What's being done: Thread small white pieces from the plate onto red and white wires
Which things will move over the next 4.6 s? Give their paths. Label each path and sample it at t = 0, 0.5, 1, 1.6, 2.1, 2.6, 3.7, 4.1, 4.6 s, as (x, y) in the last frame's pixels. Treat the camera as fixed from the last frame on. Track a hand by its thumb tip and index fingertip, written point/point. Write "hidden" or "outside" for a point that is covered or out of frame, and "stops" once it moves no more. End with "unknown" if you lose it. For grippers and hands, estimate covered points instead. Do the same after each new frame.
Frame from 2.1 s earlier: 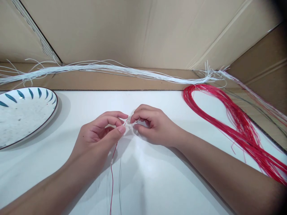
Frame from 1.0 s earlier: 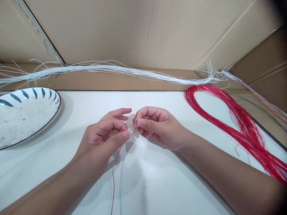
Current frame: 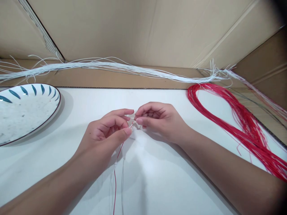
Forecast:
red and white wire pair: (115, 166) (111, 169) (110, 169) (111, 172) (112, 172) (112, 172) (117, 170) stops
small white bead: (136, 119) (137, 123) (139, 120) (137, 128) (137, 128) (137, 129) (136, 126) stops
left hand: (132, 126)/(129, 137) (134, 132)/(131, 140) (133, 130)/(130, 140) (134, 130)/(132, 141) (138, 134)/(133, 145) (140, 134)/(134, 145) (137, 128)/(134, 138) stops
right hand: (135, 122)/(137, 119) (137, 121)/(139, 116) (138, 118)/(143, 116) (134, 125)/(140, 118) stops

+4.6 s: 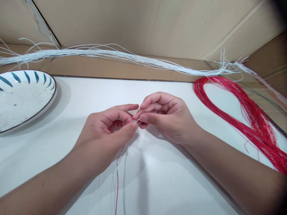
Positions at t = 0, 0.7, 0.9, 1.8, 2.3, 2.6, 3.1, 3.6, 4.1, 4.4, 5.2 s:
red and white wire pair: (117, 165) (120, 165) (119, 165) (118, 164) (121, 164) (125, 163) (124, 165) (127, 162) (122, 161) (122, 161) (119, 158)
left hand: (140, 120)/(135, 131) (142, 121)/(137, 131) (142, 120)/(136, 132) (142, 121)/(136, 133) (143, 120)/(139, 130) (145, 119)/(142, 128) (145, 120)/(134, 125) (142, 120)/(141, 125) (141, 118)/(137, 129) (142, 116)/(137, 129) (133, 116)/(131, 126)
right hand: (138, 116)/(145, 110) (139, 115)/(147, 105) (139, 116)/(150, 107) (138, 117)/(151, 108) (137, 117)/(147, 107) (140, 121)/(143, 103) (140, 118)/(145, 122) (141, 113)/(141, 117) (136, 118)/(140, 118) (137, 116)/(140, 118) (139, 120)/(133, 121)

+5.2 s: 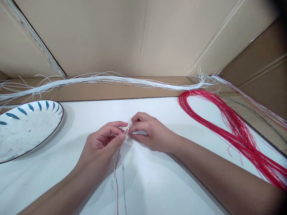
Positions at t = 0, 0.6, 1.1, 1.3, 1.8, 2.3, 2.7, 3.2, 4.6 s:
red and white wire pair: (115, 171) (115, 170) (114, 175) (114, 175) (114, 176) (115, 176) (115, 176) (115, 186) (115, 185)
left hand: (126, 133)/(125, 142) (128, 133)/(126, 144) (128, 136)/(125, 148) (128, 136)/(125, 147) (129, 137)/(126, 149) (128, 136)/(126, 148) (127, 136)/(126, 147) (128, 140)/(127, 150) (129, 139)/(127, 151)
right hand: (133, 135)/(128, 137) (130, 129)/(131, 132) (130, 133)/(130, 131) (130, 133)/(130, 131) (131, 133)/(129, 132) (130, 134)/(129, 133) (130, 137)/(128, 135) (128, 138)/(130, 134) (128, 139)/(130, 135)

